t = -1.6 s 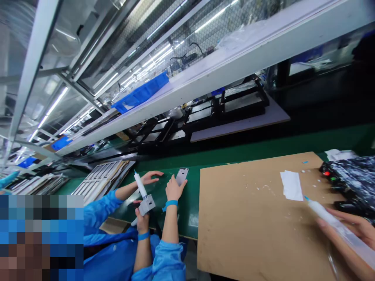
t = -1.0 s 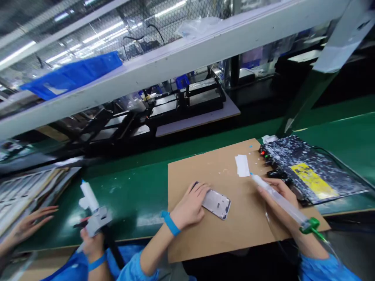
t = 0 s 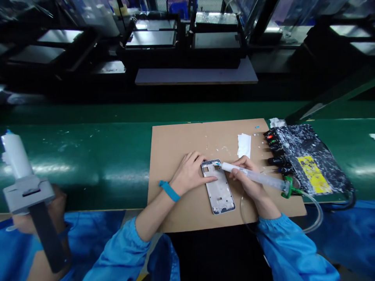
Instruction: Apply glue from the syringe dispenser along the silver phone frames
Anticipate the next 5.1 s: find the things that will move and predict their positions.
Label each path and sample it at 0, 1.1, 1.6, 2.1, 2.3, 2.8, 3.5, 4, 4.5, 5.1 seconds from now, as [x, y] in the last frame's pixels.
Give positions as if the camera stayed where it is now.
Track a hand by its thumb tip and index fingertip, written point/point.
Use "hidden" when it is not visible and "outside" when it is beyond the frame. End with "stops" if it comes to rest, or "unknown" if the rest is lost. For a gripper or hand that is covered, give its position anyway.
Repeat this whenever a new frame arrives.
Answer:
glue syringe with green cap: [257, 176] [275, 162] [270, 168] [261, 171] [258, 175] [257, 185] [247, 174] [242, 180] stops
silver phone frame: [218, 187] [230, 172] [226, 172] [220, 172] [217, 174] [218, 182] [216, 185] stops
left hand: [217, 178]/[208, 164] [227, 168]/[216, 154] [222, 168]/[213, 156] [216, 167]/[206, 159] [214, 168]/[205, 160] [215, 173]/[206, 160] [210, 173]/[204, 163] [211, 174]/[207, 164] [212, 174]/[206, 164] [211, 175]/[203, 164]
right hand: [230, 168]/[234, 169] [254, 149]/[259, 155] [249, 154]/[253, 156] [241, 160]/[243, 160] [239, 164]/[241, 163] [234, 171]/[235, 168] [221, 167]/[223, 162] [215, 173]/[219, 169] stops

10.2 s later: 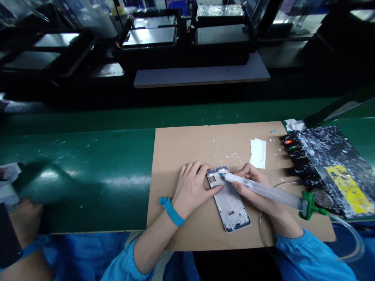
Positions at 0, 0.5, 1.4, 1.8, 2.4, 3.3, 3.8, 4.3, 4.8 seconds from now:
glue syringe with green cap: [267, 192] [266, 192] [265, 192] [264, 192] [263, 192] [263, 191] [261, 190] [260, 190] [272, 186]
silver phone frame: [228, 200] [227, 200] [227, 201] [228, 202] [228, 203] [229, 203] [235, 206] [245, 211] [245, 209]
left hand: [220, 186]/[211, 173] [219, 186]/[211, 173] [220, 186]/[211, 172] [219, 186]/[211, 173] [220, 186]/[211, 173] [219, 186]/[211, 173] [220, 186]/[211, 173] [219, 186]/[210, 173] [208, 170]/[198, 154]
right hand: [230, 182]/[237, 182] [230, 181]/[237, 183] [228, 183]/[235, 183] [228, 183]/[235, 183] [228, 182]/[234, 182] [227, 181]/[234, 181] [227, 182]/[233, 180] [227, 181]/[231, 180] [243, 169]/[244, 171]

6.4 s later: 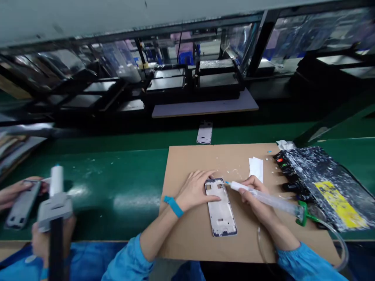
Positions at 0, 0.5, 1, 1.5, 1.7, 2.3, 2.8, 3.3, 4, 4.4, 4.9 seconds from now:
glue syringe with green cap: [267, 199] [255, 202] stops
silver phone frame: [220, 207] [213, 208] stops
right hand: [238, 186]/[243, 189] [227, 194]/[233, 193] [226, 195]/[231, 191] [227, 194]/[231, 191] [227, 194]/[231, 191] stops

